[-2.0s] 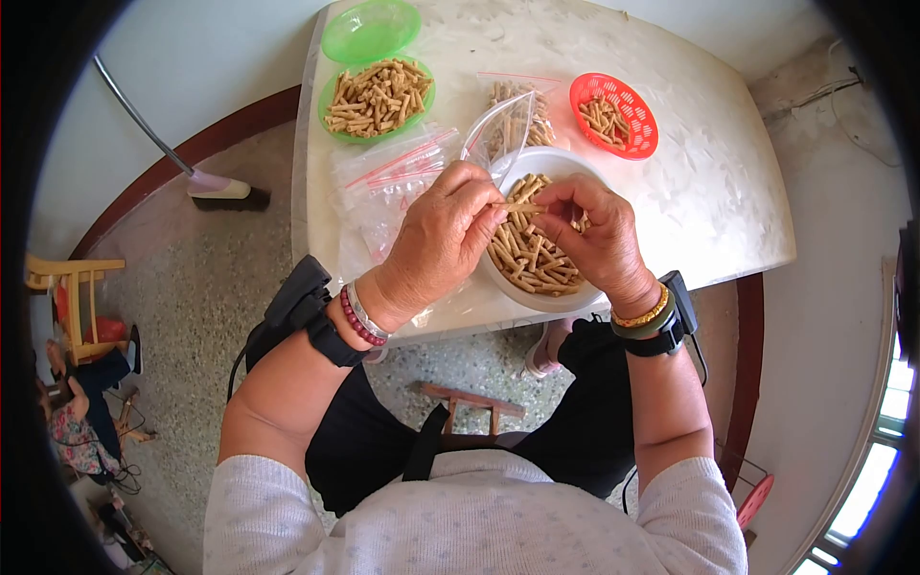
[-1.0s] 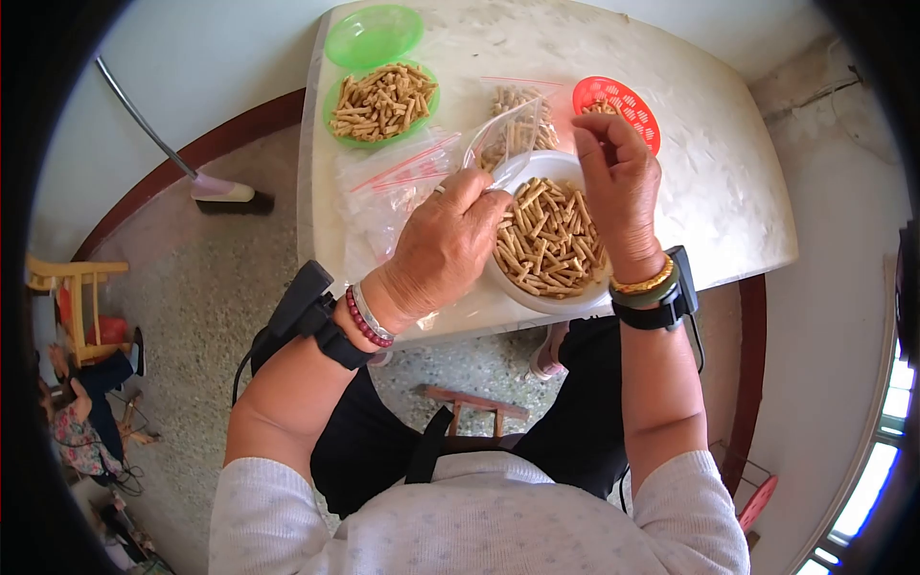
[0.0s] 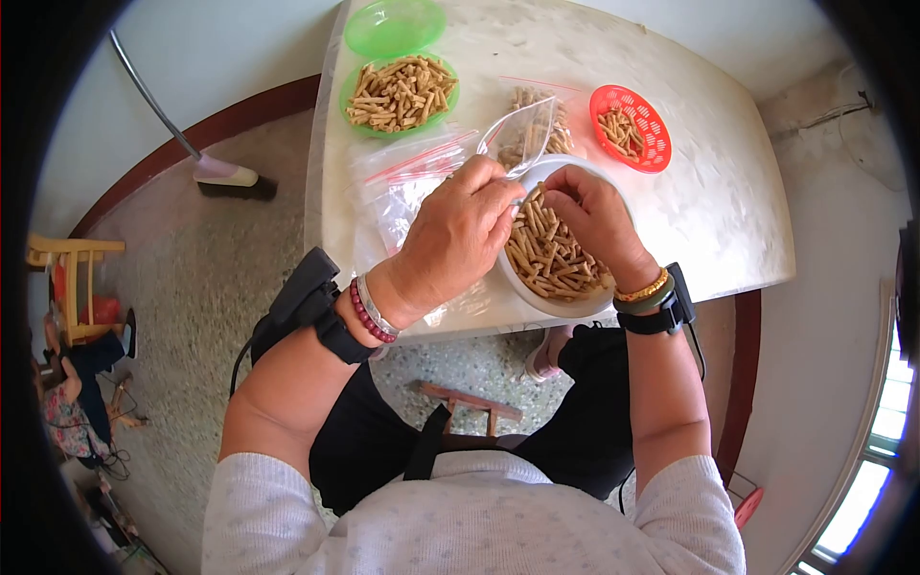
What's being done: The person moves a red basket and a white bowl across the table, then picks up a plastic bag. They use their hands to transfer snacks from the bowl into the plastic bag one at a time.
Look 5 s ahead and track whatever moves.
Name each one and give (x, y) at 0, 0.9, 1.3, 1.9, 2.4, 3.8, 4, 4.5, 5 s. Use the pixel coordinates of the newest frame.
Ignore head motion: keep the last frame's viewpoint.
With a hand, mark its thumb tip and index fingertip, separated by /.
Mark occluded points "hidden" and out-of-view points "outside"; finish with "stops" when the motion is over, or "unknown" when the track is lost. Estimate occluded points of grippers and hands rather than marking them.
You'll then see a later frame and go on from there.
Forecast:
clear plastic zip bag: (510, 141) (507, 140) (506, 137) (506, 137) (511, 160) (505, 134) (516, 142) stops
tan snack stick: (533, 194) (537, 208) (541, 202) (539, 194) (535, 162) hidden hidden hidden hidden
tan snack stick: hidden hidden hidden hidden hidden hidden (555, 197) (545, 212) (540, 210)
left hand: (511, 208)/(521, 192) (514, 199)/(504, 196) (512, 196)/(503, 191) (511, 195)/(505, 191) (515, 233)/(528, 222) (506, 209)/(524, 181) (518, 221)/(529, 199) (525, 225)/(521, 214) (522, 221)/(515, 209)
right hand: (545, 201)/(544, 193) (533, 226)/(541, 207) (545, 216)/(551, 200) (552, 205)/(558, 195) (550, 166)/(560, 159) (546, 219)/(546, 211) (566, 204)/(563, 180) (565, 212)/(560, 170) (558, 218)/(552, 201)

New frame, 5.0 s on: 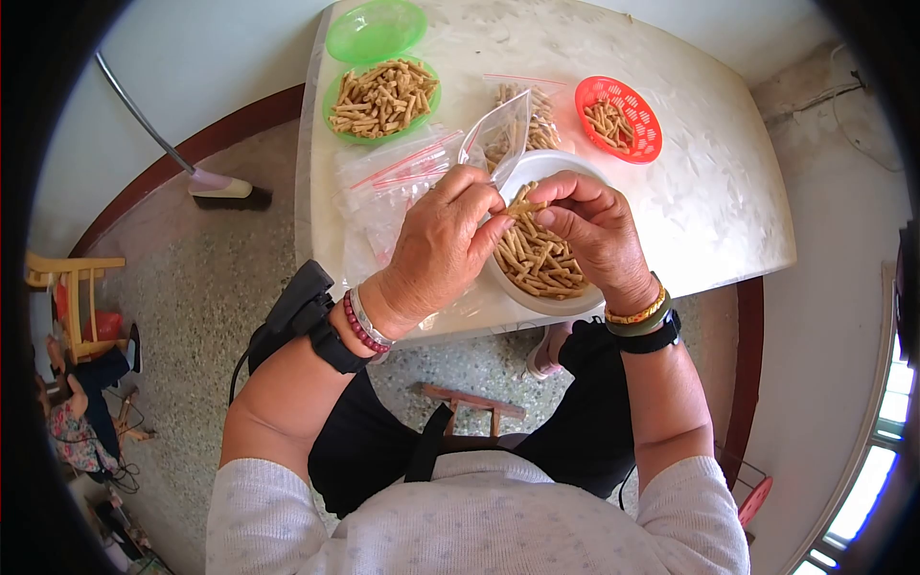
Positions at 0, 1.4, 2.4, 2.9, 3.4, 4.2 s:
clear plastic zip bag: (492, 139) (469, 121) (495, 141) (501, 144) (489, 133) (481, 130)
tan snack stick: hidden hidden (540, 194) (527, 201) (521, 199) (518, 198)
left hand: (504, 221)/(495, 209) (479, 198)/(504, 166) (488, 208)/(506, 190) (505, 209)/(496, 205) (500, 207)/(489, 198) (496, 195)/(487, 191)
right hand: (539, 215)/(532, 198) (558, 191)/(558, 184) (549, 193)/(544, 190) (547, 196)/(533, 186) stops

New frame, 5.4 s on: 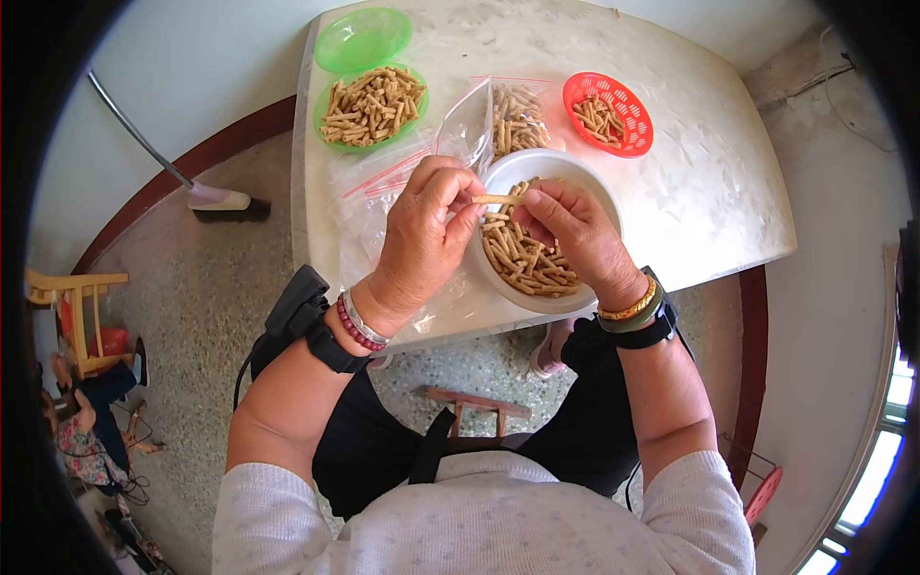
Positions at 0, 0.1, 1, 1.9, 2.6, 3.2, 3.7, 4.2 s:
clear plastic zip bag: (464, 129) (467, 130) (484, 159) (494, 146) stops
tan snack stick: (494, 200) (495, 201) (523, 155) hidden hidden hidden hidden hidden
tan snack stick: hidden hidden hidden hidden (528, 227) (520, 216) (517, 216) (512, 213)
left hand: (478, 205)/(476, 187) (480, 206)/(478, 186) (480, 229)/(494, 215) (484, 214)/(499, 201) (487, 213)/(492, 205) (506, 231)/(497, 219) stops
right hand: (529, 187)/(515, 222) (525, 193)/(515, 219) (544, 163)/(547, 153) (566, 167)/(559, 146) (544, 225)/(543, 218) (536, 209)/(534, 208) stops

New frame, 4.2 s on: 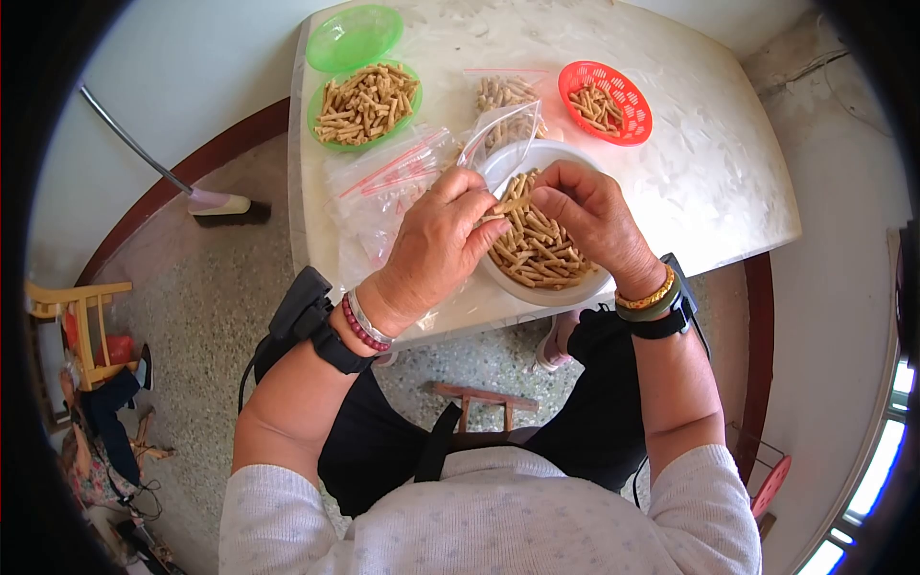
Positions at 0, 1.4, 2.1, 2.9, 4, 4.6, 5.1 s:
clear plastic zip bag: (494, 142) (489, 133) (493, 144) (489, 139) (466, 124) (474, 130) (483, 131)
tan snack stick: hidden hidden (515, 208) (520, 187) hidden hidden hidden
left hand: (498, 218)/(491, 207) (478, 206)/(497, 189) (504, 226)/(499, 207) (492, 210)/(491, 196) (463, 195)/(483, 174) (470, 197)/(485, 182) (476, 202)/(488, 186)
right hand: (531, 199)/(530, 197) (520, 233)/(516, 225) (532, 186)/(532, 200) (544, 185)/(536, 179) (494, 224)/(492, 213) (544, 212)/(538, 206) (545, 200)/(542, 196)

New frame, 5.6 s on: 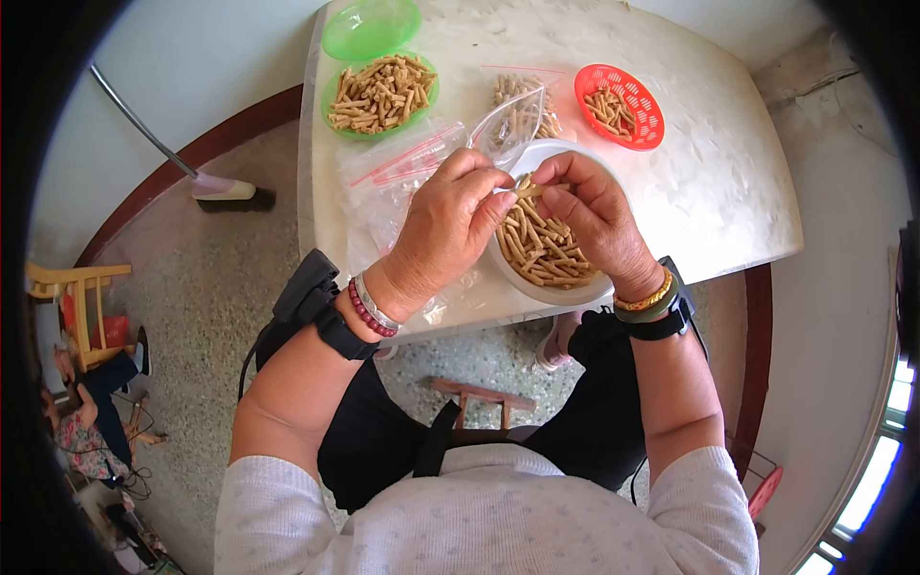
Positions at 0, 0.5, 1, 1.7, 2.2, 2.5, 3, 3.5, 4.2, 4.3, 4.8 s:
clear plastic zip bag: (505, 129) (491, 120) (488, 116) (503, 139) (508, 139) (482, 116) (496, 134) (496, 127) (487, 118) (491, 119) (495, 128)
tan snack stick: (528, 191) (524, 186) (517, 188) (560, 157) hidden hidden hidden hidden hidden hidden hidden
tan snack stick: hidden hidden hidden hidden hidden hidden hidden (542, 180) (527, 184) (531, 187) (579, 149)
left hand: (506, 193)/(505, 184) (502, 189)/(492, 181) (497, 195)/(491, 179) (488, 212)/(511, 201) (486, 198)/(518, 165) (481, 179)/(493, 152) (479, 182)/(492, 169) (488, 194)/(515, 178) (506, 194)/(492, 188) (507, 194)/(495, 190) (507, 189)/(504, 192)
right hand: (543, 192)/(532, 183) (539, 200)/(535, 178) (541, 188)/(535, 177) (586, 159)/(581, 154) (554, 142)/(551, 133) (537, 179)/(538, 178) (513, 205)/(516, 205) (563, 169)/(557, 160) (540, 199)/(532, 173) (535, 201)/(526, 176) (563, 154)/(568, 160)

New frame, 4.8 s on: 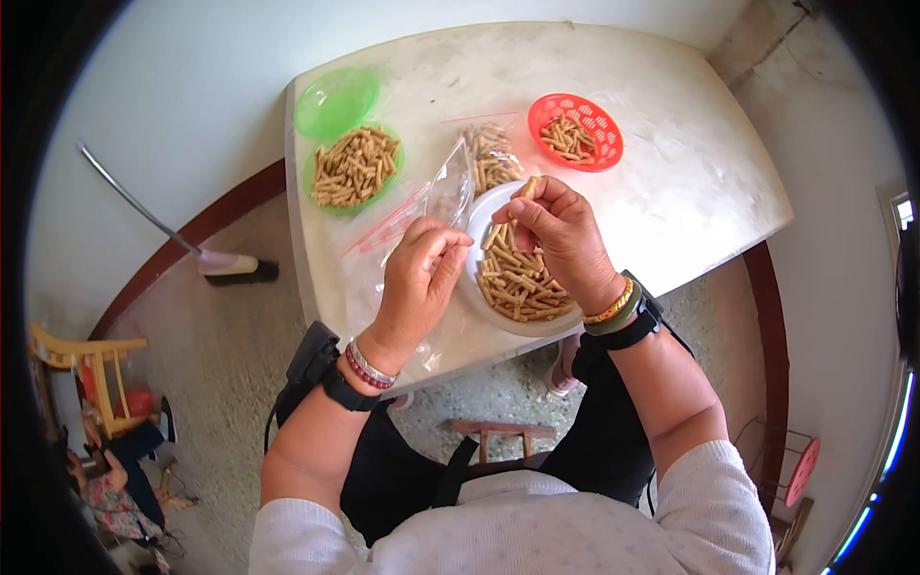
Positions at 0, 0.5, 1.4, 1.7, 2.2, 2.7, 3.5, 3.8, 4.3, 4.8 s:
clear plastic zip bag: (447, 191) (449, 186) (438, 184) (457, 192) (469, 207) (467, 204) (465, 211) (464, 208) (472, 209) (453, 195)
tan snack stick: (526, 193) (574, 147) hidden hidden hidden hidden hidden hidden hidden hidden
tan snack stick: hidden hidden hidden hidden (519, 224) (530, 221) (478, 211) hidden hidden hidden
left hand: (466, 244)/(466, 246) (463, 245)/(466, 242) (446, 240)/(453, 202) (443, 243)/(460, 236) (463, 263)/(481, 248) (458, 265)/(484, 248) (466, 271)/(489, 258) (456, 265)/(480, 249) (461, 265)/(487, 247) (451, 253)/(473, 226)
right hand: (512, 201)/(518, 205) (566, 153)/(565, 162) (540, 230)/(536, 226) (503, 278)/(498, 272) (525, 222)/(508, 216) (539, 212)/(524, 202) (493, 206)/(492, 195) (531, 184)/(527, 178) (519, 301)/(516, 291) (518, 255)/(517, 246)

